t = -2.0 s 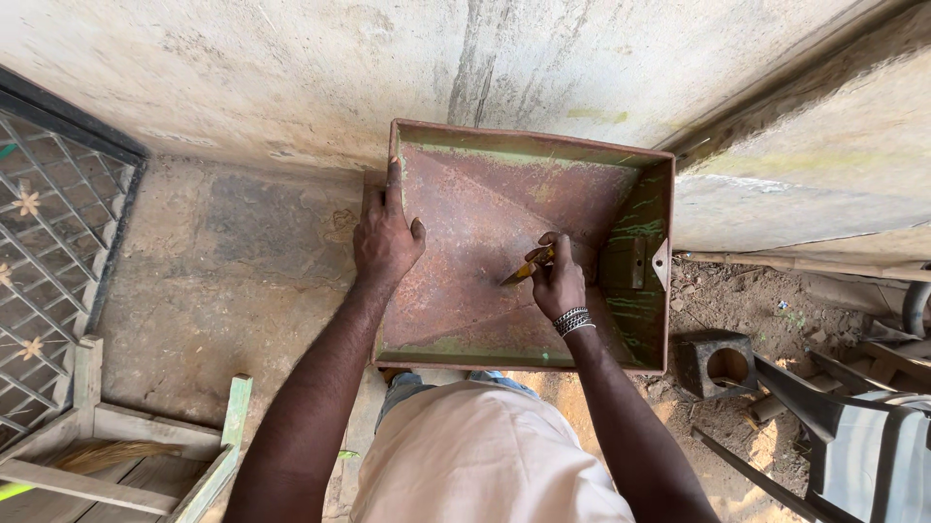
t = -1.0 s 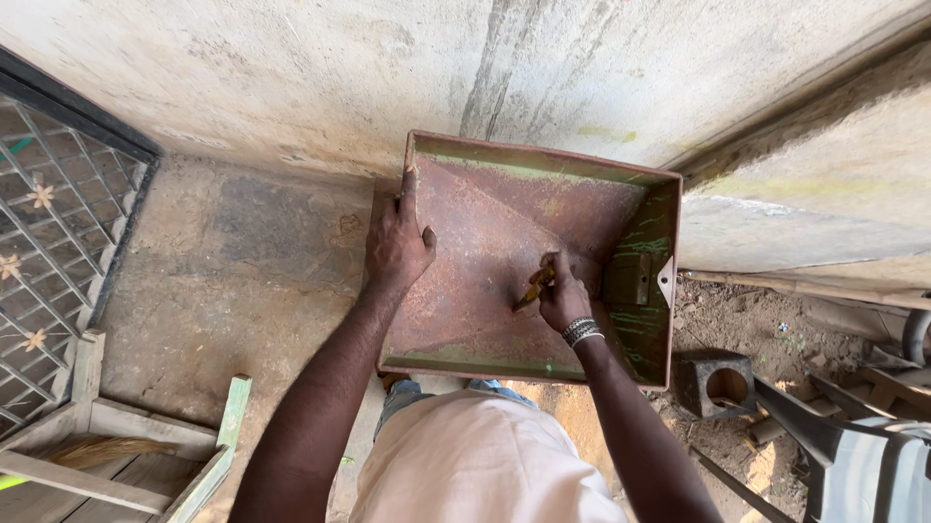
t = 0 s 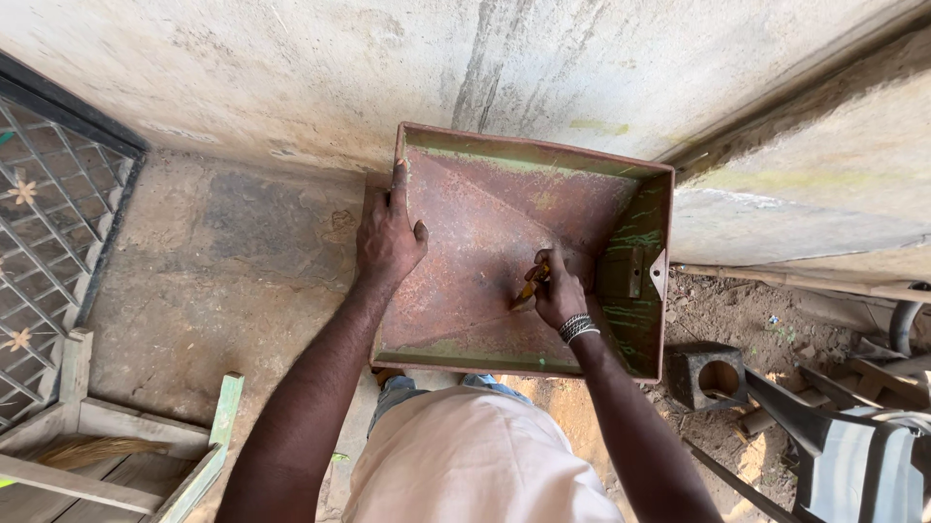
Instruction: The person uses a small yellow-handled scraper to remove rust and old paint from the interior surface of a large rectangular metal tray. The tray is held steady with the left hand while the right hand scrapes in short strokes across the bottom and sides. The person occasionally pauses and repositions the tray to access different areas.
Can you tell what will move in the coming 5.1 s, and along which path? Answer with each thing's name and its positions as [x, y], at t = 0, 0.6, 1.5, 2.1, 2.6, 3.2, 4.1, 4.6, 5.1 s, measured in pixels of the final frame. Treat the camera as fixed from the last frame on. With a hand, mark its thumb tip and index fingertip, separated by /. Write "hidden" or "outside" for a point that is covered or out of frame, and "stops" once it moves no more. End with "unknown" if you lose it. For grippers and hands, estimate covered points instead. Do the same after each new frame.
yellow-handled scraper: [532, 283] [524, 275] [504, 292] [523, 285] [519, 292] [493, 298] [495, 295] [499, 296] [507, 296]
left hand: [421, 229]/[394, 164] [420, 226]/[395, 162] [430, 215]/[396, 163] stops
right hand: [541, 282]/[546, 260] [530, 278]/[534, 257] [513, 290]/[515, 266] [526, 282]/[532, 262] [525, 292]/[526, 270] [496, 295]/[498, 272] [508, 293]/[506, 271] [508, 294]/[508, 270] [517, 295]/[518, 275]

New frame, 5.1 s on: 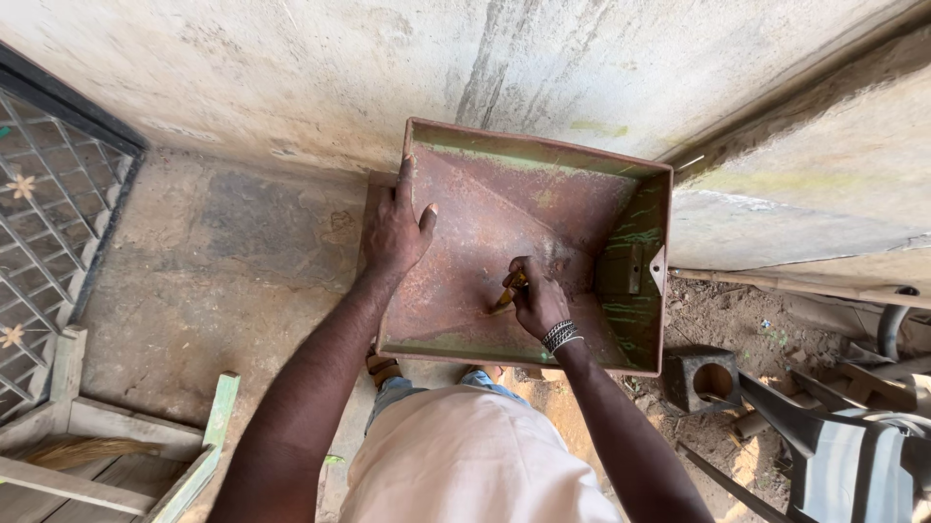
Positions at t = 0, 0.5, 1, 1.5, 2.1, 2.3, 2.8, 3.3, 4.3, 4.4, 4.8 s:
yellow-handled scraper: [509, 292] [508, 287] [504, 277] [507, 273] [502, 269] [503, 262] [497, 256] [490, 251] [476, 250] stops
right hand: [519, 291]/[521, 271] [517, 287]/[517, 261] [511, 275]/[515, 251] [516, 269]/[523, 245] [512, 263]/[518, 240] [511, 256]/[517, 230] [508, 248]/[515, 222] [503, 248]/[509, 222] [483, 245]/[490, 222] stops

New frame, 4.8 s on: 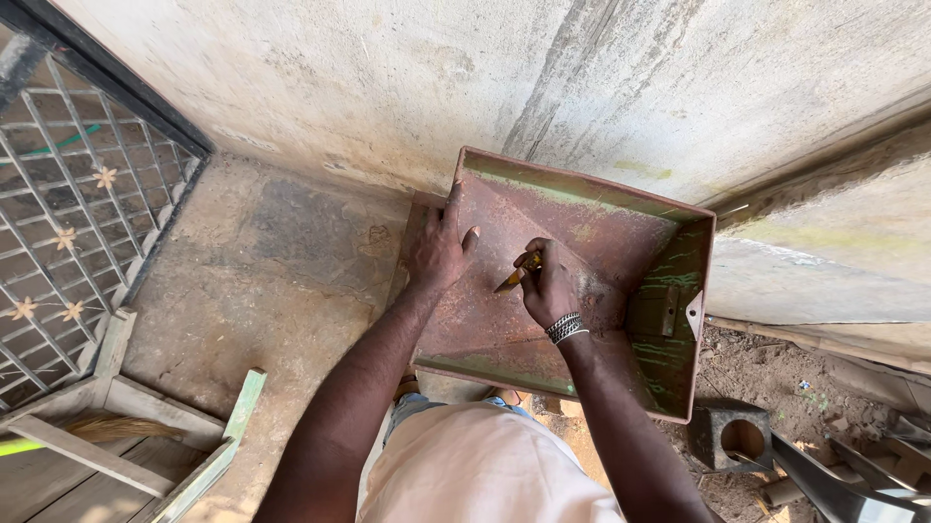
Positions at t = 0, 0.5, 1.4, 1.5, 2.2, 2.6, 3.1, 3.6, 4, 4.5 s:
yellow-handled scraper: [518, 273] [514, 280] [529, 295] [525, 302] [513, 308] [500, 304] [490, 312] [474, 316] [495, 309] [507, 304]
right hand: [520, 268]/[528, 246] [518, 276]/[527, 251] [533, 291]/[544, 268] [526, 300]/[535, 274] [520, 305]/[525, 280] [501, 306]/[505, 281] [487, 314]/[489, 293] [479, 317]/[476, 296] [493, 310]/[494, 289] [508, 305]/[512, 285]

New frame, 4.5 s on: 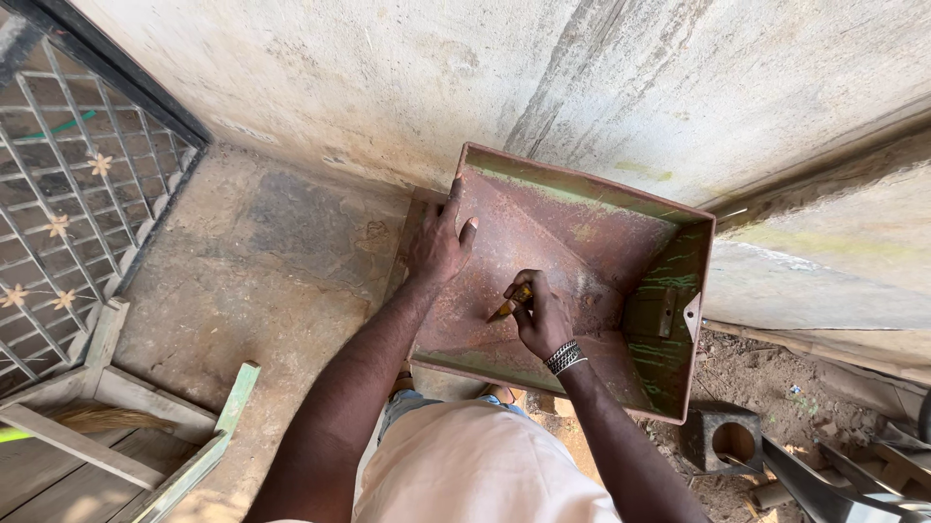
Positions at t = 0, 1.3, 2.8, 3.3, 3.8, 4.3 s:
yellow-handled scraper: [511, 302] [501, 295] [520, 257] [501, 267] [512, 265] [515, 263]
left hand: [476, 221]/[453, 175] [475, 223]/[459, 175] [472, 211]/[430, 181] stops
right hand: [512, 303]/[516, 283] [505, 292]/[510, 270] [511, 267]/[526, 245] [497, 273]/[508, 252] [504, 270]/[517, 247] [504, 270]/[522, 242]

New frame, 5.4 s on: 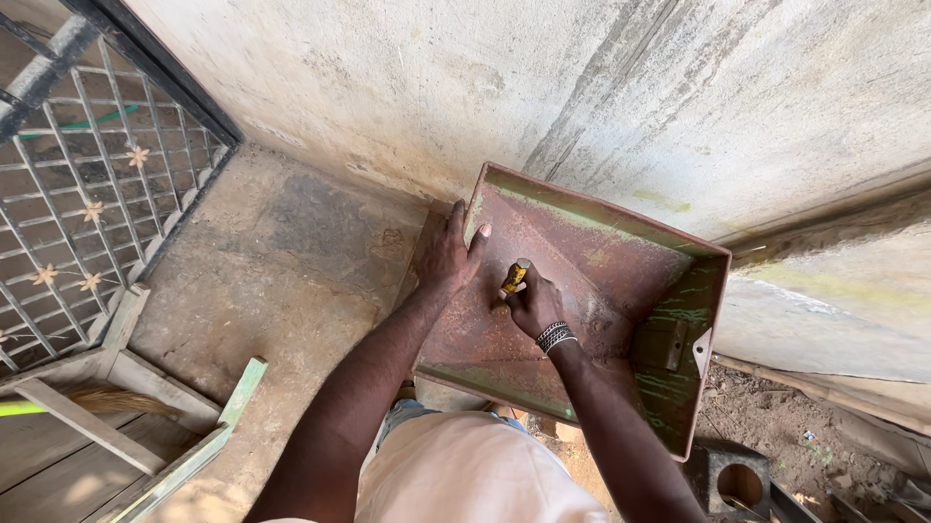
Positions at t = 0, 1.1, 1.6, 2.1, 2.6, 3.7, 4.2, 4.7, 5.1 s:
yellow-handled scraper: [511, 283] [509, 285] [489, 281] [484, 283] [487, 290] [472, 299] [481, 295] [493, 287] [487, 290]
left hand: [490, 231]/[458, 200] [484, 225]/[467, 206] [476, 223]/[468, 207] [474, 222]/[468, 207] [474, 221]/[467, 206] [470, 222]/[471, 214] [467, 251]/[469, 239] [436, 314]/[441, 304] [427, 301]/[431, 290]
right hand: [509, 293]/[523, 272] [503, 295]/[517, 272] [488, 294]/[501, 274] [481, 296]/[494, 270] [477, 297]/[487, 279] [466, 316]/[475, 299] [469, 310]/[482, 291] [479, 293]/[492, 278] [478, 297]/[492, 284]

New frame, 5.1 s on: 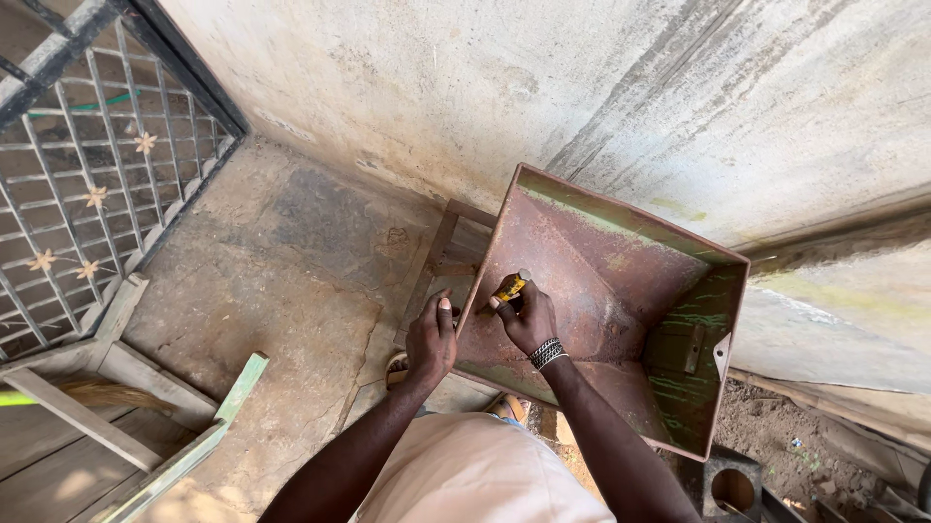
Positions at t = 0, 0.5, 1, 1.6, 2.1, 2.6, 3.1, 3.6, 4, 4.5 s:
yellow-handled scraper: [505, 293] [505, 288] [510, 293] [502, 311] [509, 309] [516, 308] [527, 310] [526, 273] [531, 268] [536, 274]
left hand: [446, 301]/[449, 290] [446, 299]/[450, 292] [453, 302]/[448, 318] [457, 301]/[458, 309] [459, 302]/[461, 306] [456, 301]/[460, 299] [458, 301]/[462, 298] [459, 299]/[462, 297] [459, 294]/[462, 288] [471, 265]/[466, 253]
right hand: [496, 300]/[511, 288] [494, 297]/[507, 285] [492, 299]/[506, 290] [489, 321]/[499, 309] [498, 318]/[507, 309] [502, 314]/[511, 307] [507, 318]/[516, 311] [509, 281]/[523, 271] [518, 273]/[535, 263] [516, 278]/[532, 269]

